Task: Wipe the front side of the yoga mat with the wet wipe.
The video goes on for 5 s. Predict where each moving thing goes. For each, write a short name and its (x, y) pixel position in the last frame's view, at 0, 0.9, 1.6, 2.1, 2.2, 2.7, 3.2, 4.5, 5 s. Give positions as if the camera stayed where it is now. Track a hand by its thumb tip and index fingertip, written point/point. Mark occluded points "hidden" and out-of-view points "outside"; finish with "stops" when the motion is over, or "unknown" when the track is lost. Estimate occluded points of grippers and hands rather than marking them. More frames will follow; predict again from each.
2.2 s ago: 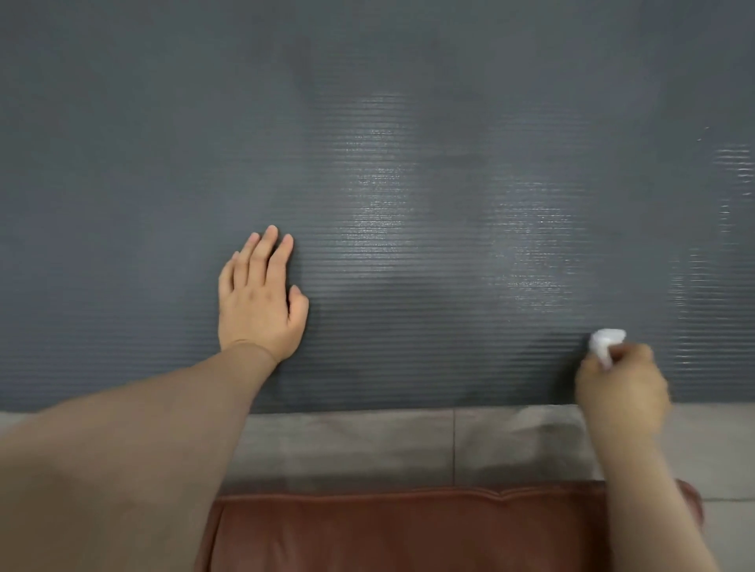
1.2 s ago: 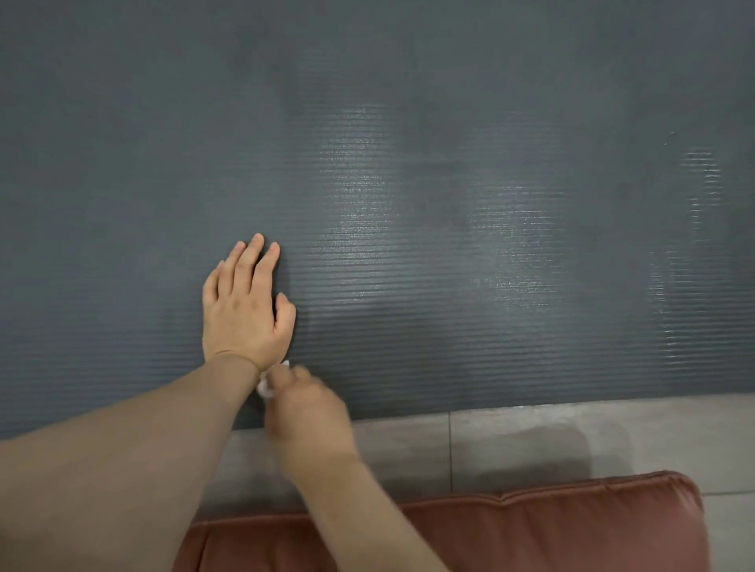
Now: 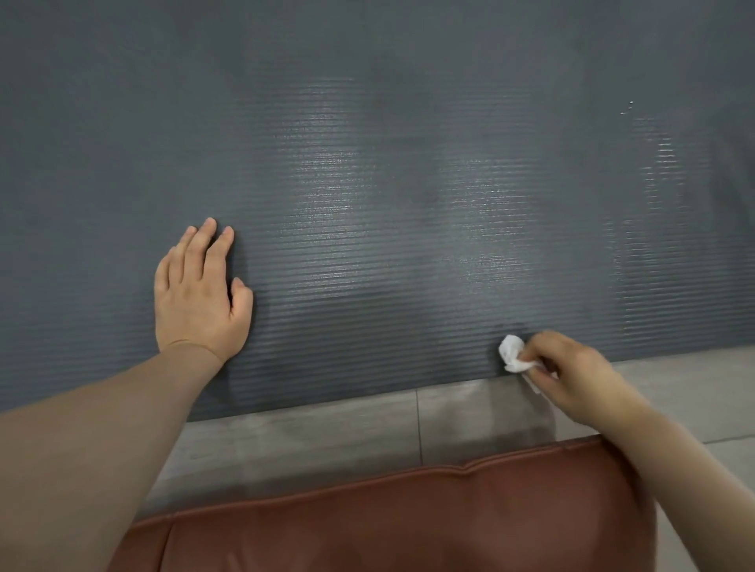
crumpled white wet wipe: (514, 354) (280, 270) (275, 209) (323, 367) (316, 202) (358, 398) (367, 254) (460, 141) (496, 85)
right hand: (530, 369)/(528, 363) (292, 270)/(284, 281) (296, 203)/(298, 210) (351, 359)/(353, 364) (338, 206)/(333, 211) (380, 388)/(391, 396) (381, 266)/(381, 259) (465, 159)/(472, 153) (505, 98)/(516, 94)

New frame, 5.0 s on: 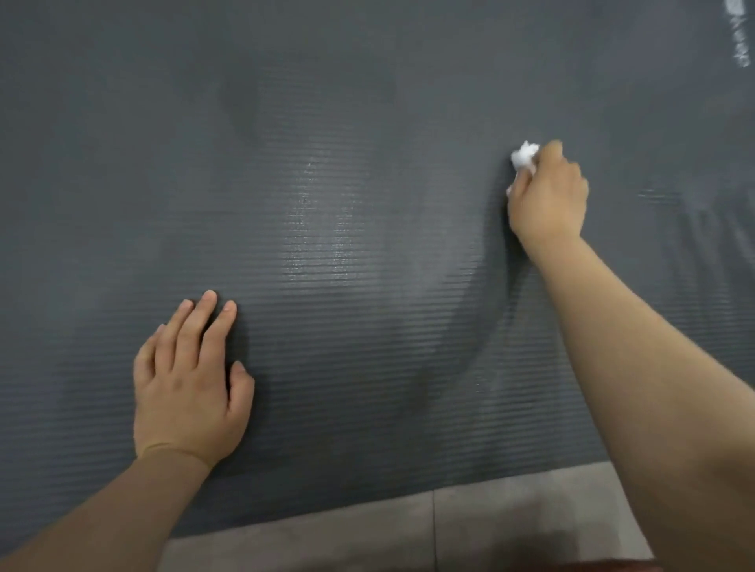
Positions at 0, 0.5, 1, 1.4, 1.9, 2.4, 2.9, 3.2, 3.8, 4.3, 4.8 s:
crumpled white wet wipe: (524, 159) (539, 399) (573, 288) (542, 248) (623, 311) (507, 120) (649, 427) (564, 362) (556, 381) (419, 431) (259, 413)
right hand: (534, 174)/(544, 170) (536, 388)/(548, 399) (573, 303)/(579, 305) (545, 248)/(553, 257) (616, 326)/(624, 326) (515, 129)/(521, 123) (644, 440)/(648, 441) (563, 374)/(568, 371) (543, 402)/(552, 403) (435, 472)/(432, 451) (260, 475)/(261, 433)

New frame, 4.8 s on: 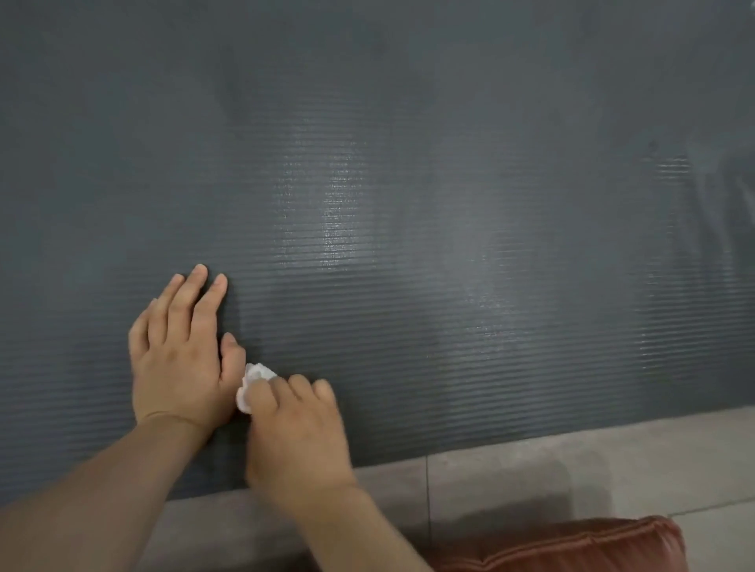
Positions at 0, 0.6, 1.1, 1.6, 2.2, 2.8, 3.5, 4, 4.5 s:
crumpled white wet wipe: (254, 383) (254, 338) (514, 248) (414, 114) (333, 12) (334, 20) outside outside outside
left hand: (226, 334)/(209, 280) (223, 332)/(211, 280) (228, 334)/(214, 284) (228, 336)/(217, 286) (230, 336)/(213, 280) outside outside outside outside
right hand: (256, 441)/(256, 402) (267, 368)/(261, 360) (517, 268)/(530, 261) (422, 122)/(426, 119) (348, 24)/(344, 23) (346, 24)/(344, 23) outside outside outside

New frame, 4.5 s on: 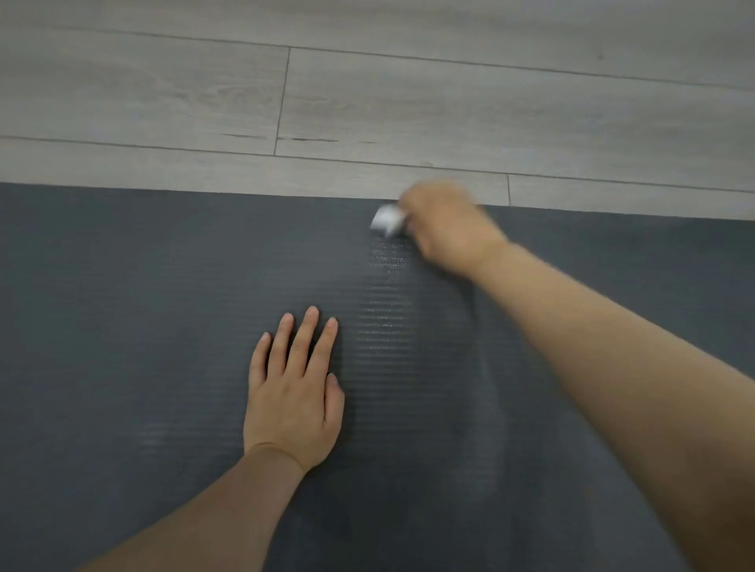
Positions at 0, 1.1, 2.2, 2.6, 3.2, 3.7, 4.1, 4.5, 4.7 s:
crumpled white wet wipe: (388, 221) (508, 508) (536, 190) (670, 450) (705, 336) (695, 245) (354, 229) (712, 266) (439, 239)
right hand: (414, 222)/(407, 218) (499, 533)/(495, 503) (551, 201)/(553, 192) (662, 469)/(663, 468) (702, 359)/(705, 359) (702, 259)/(711, 254) (373, 257)/(368, 232) (718, 285)/(732, 280) (450, 266)/(444, 243)

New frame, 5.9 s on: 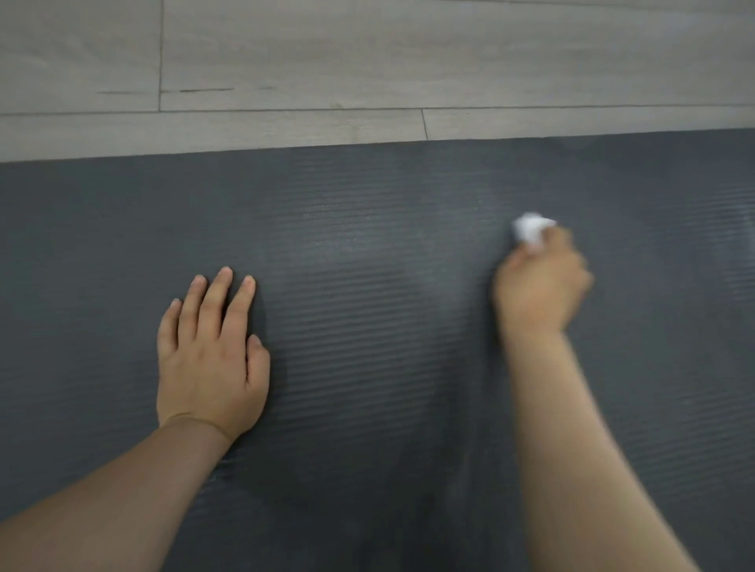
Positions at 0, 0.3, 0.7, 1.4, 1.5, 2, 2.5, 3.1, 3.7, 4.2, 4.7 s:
crumpled white wet wipe: (532, 230) (328, 280) (433, 264) (344, 320) (280, 361) (496, 327) (719, 386) (615, 374) (405, 450) (353, 502) (354, 412)
right hand: (534, 254)/(540, 234) (356, 305)/(335, 288) (441, 288)/(436, 262) (357, 358)/(348, 334) (294, 402)/(283, 385) (497, 355)/(498, 327) (718, 403)/(724, 402) (627, 407)/(625, 393) (441, 483)/(426, 465) (350, 545)/(346, 507) (353, 438)/(358, 418)

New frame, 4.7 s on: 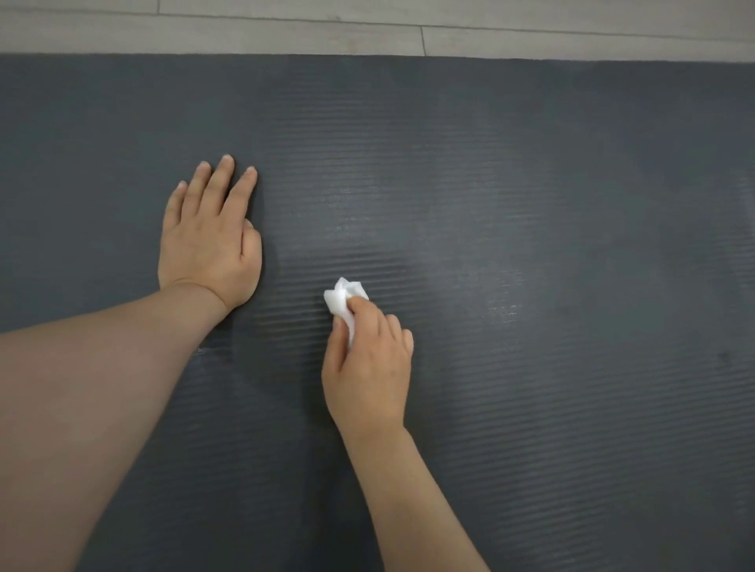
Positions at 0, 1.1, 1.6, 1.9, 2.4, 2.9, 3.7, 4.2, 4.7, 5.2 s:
crumpled white wet wipe: (344, 301) (340, 291) (6, 428) outside (174, 409) outside outside (306, 433) outside outside
left hand: (241, 221)/(242, 168) outside outside outside outside outside outside outside outside outside
right hand: (342, 322)/(347, 309) (340, 309)/(356, 290) (13, 461)/(37, 429) outside (181, 433)/(192, 429) outside outside (307, 462)/(336, 445) outside outside

